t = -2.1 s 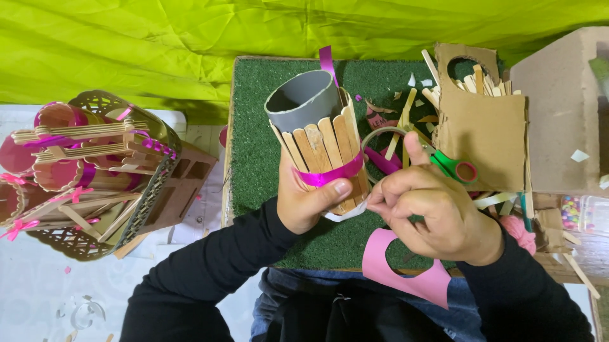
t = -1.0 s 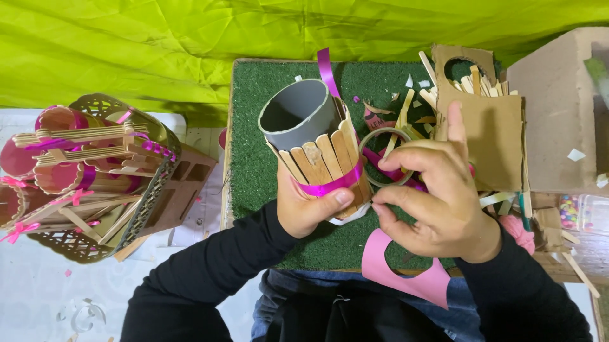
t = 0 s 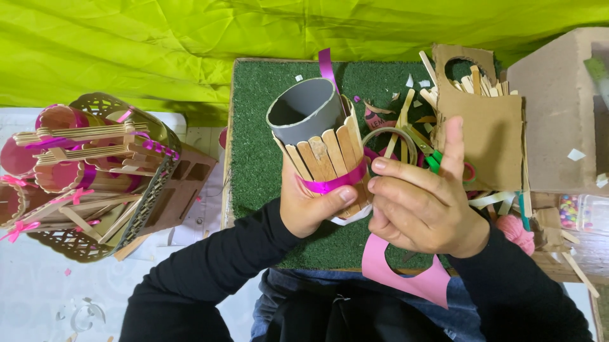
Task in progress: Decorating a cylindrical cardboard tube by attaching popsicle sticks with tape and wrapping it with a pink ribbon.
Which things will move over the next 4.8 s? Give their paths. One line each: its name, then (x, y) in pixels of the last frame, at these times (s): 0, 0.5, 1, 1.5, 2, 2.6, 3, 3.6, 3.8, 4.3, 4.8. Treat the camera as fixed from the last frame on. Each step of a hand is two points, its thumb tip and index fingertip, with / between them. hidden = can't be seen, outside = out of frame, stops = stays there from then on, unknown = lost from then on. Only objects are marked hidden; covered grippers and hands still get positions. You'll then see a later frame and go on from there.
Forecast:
popsicle-stick covered tube: (321, 152) (305, 145) (267, 121) (283, 124) (282, 122) (291, 124) (294, 125) (296, 133) (296, 136) (303, 163) (313, 169)
white tape backing strip: (354, 218) (356, 206) (326, 187) (338, 185) (335, 179) (328, 195) (392, 133) (469, 115) (487, 116) (500, 83) (512, 77)
left hand: (349, 195)/(323, 129) (338, 181)/(318, 132) (285, 143)/(275, 112) (309, 150)/(292, 117) (277, 134)/(287, 110) (283, 132)/(300, 112) (288, 140)/(306, 117) (314, 158)/(294, 120) (316, 166)/(295, 123) (337, 199)/(328, 167) (348, 209)/(341, 163)
right hand: (371, 197)/(368, 193) (375, 209)/(373, 205) (354, 231)/(354, 234) (350, 199)/(343, 196) (353, 174)/(363, 177) (330, 194)/(343, 185) (437, 114)/(435, 119) (577, 84)/(592, 46) outside (438, 131)/(455, 115) (392, 192)/(402, 184)

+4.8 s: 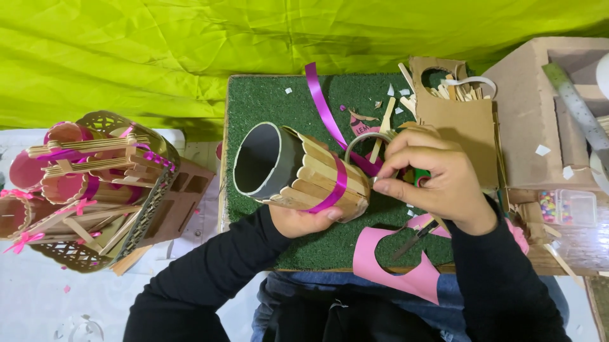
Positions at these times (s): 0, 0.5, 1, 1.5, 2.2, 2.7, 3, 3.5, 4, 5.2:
popsicle-stick covered tube: (302, 174) (301, 167) (296, 159) (297, 154) (293, 148) (290, 144) (291, 141) (291, 134) (301, 137) (369, 191)
left hand: (336, 211)/(328, 167) (338, 199)/(332, 183) (334, 191)/(318, 160) (337, 182)/(310, 147) (333, 172)/(310, 138) (328, 170)/(290, 135) (326, 167)/(285, 129) (309, 158)/(293, 121) (326, 175)/(306, 123) (361, 212)/(377, 175)
right hand: (376, 191)/(384, 183) (376, 178)/(381, 179) (380, 187)/(364, 175) (364, 183)/(362, 171) (371, 182)/(360, 169) (370, 164)/(357, 162) (382, 171)/(365, 168) (373, 192)/(349, 193) (325, 190)/(390, 106) (442, 191)/(416, 76)

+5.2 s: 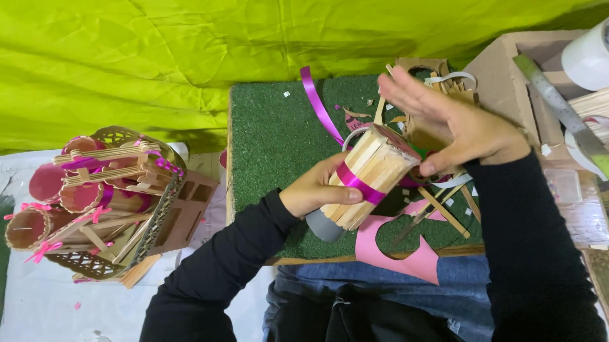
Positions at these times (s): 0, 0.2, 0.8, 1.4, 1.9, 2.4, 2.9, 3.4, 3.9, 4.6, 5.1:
popsicle-stick covered tube: (363, 181) (336, 150) (259, 111) (263, 114) (317, 121) (323, 132) (318, 135) (318, 136) (319, 139) stops
long magenta satin ribbon: (335, 133) (335, 133) (335, 124) (380, 114) (423, 79) (398, 139) (363, 150) (358, 141) (379, 158) (339, 166) (331, 166)
thin roll of tape: (366, 151) (366, 151) (371, 152) (394, 153) (390, 162) stops
left hand: (356, 199)/(369, 166) (337, 168)/(333, 123) (288, 128)/(228, 106) (291, 129)/(233, 99) (332, 154)/(304, 106) (343, 168)/(304, 99) (342, 166)/(303, 105) (339, 162)/(295, 109) (344, 181)/(300, 105) (335, 191)/(303, 109) (330, 183)/(300, 107)
right hand: (427, 173)/(394, 71) (451, 157)/(454, 45) (352, 152)/(353, 148) (381, 112)/(387, 116) (430, 80)/(416, 87) (399, 136)/(392, 134) (359, 146)/(367, 153) (356, 139)/(350, 140) (373, 152)/(364, 155) (350, 159)/(352, 163) (344, 158)/(347, 164)

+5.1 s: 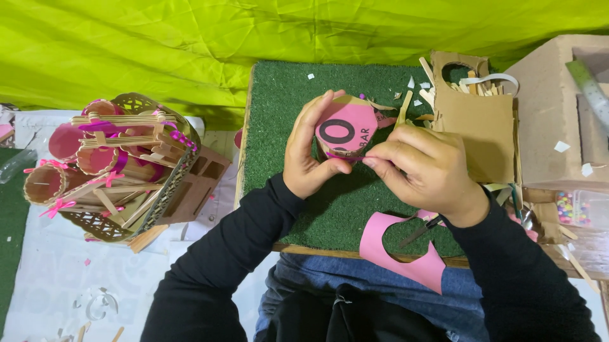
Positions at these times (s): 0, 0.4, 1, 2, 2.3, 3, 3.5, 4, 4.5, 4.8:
long magenta satin ribbon: (356, 158) (354, 157) (359, 155) (357, 160) (347, 171) (338, 178) (393, 157) (399, 154) (402, 150) (407, 145)
left hand: (352, 176)/(330, 91) (352, 174)/(331, 92) (346, 166)/(331, 92) (364, 162)/(323, 90) (366, 158)/(328, 92) (368, 158)/(325, 89) (356, 174)/(328, 93) (347, 163)/(328, 93) (349, 158)/(331, 95) (350, 157)/(331, 94)
right hand: (371, 151)/(373, 158) (371, 148)/(373, 157) (372, 147)/(374, 158) (374, 163)/(373, 166) (356, 183)/(352, 181) (358, 181)/(352, 179) (366, 160)/(373, 160) (366, 150)/(373, 151) (366, 148)/(378, 147) (372, 143)/(382, 144)

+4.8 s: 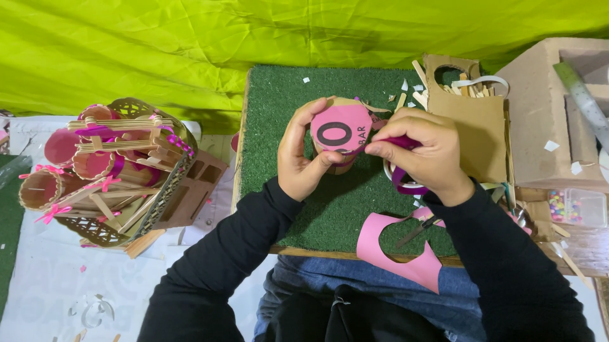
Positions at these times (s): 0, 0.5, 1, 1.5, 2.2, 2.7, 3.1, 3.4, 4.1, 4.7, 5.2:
long magenta satin ribbon: (400, 146) (405, 136) (381, 157) (406, 136) (401, 158) (399, 153) (400, 135) (400, 138) (400, 139) (394, 138) (392, 152)
left hand: (344, 159)/(324, 97) (343, 161)/(311, 94) (344, 161)/(317, 94) (340, 158)/(308, 91) (339, 164)/(322, 106) (341, 163)/(324, 109) (332, 158)/(327, 100) (326, 158)/(313, 98) (364, 171)/(298, 91) (347, 163)/(326, 108) (334, 169)/(334, 108)
right hand: (365, 144)/(375, 145) (378, 126)/(382, 114) (374, 149)/(344, 144) (380, 124)/(376, 116) (380, 119)/(375, 118) (384, 124)/(382, 130) (384, 128)/(384, 135) (382, 131)/(384, 134) (380, 135)/(386, 138) (378, 141)/(388, 138) (379, 164)/(391, 157)

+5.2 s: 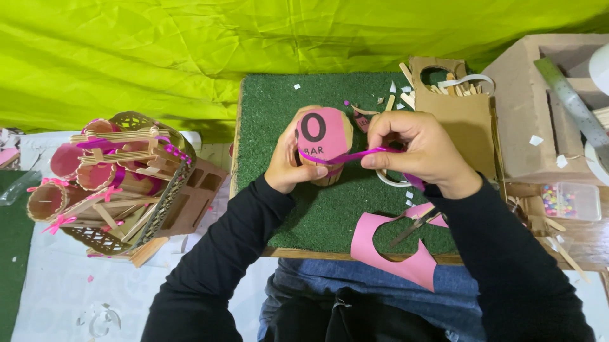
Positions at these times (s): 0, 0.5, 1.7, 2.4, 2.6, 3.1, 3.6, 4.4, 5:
popsicle-stick covered tube: (324, 142) (325, 142) (317, 143) (330, 163) (331, 160) (338, 144) (329, 142) (329, 154) (337, 151)
long magenta satin ribbon: (377, 152) (381, 152) (367, 158) (339, 177) (340, 173) (343, 160) (341, 159) (350, 170) (348, 169)
left hand: (324, 172)/(321, 112) (330, 176)/(309, 99) (335, 176)/(322, 128) (326, 196)/(339, 143) (324, 190)/(330, 131) (331, 170)/(329, 118) (336, 171)/(325, 115) (334, 194)/(337, 139) (326, 186)/(337, 124)
right hand: (364, 165)/(376, 157) (354, 162)/(362, 162) (362, 163)/(372, 163) (358, 166)/(368, 161) (362, 168)/(372, 162) (353, 159)/(374, 157) (372, 159)/(376, 151) (363, 156)/(372, 151) (357, 165)/(372, 163)

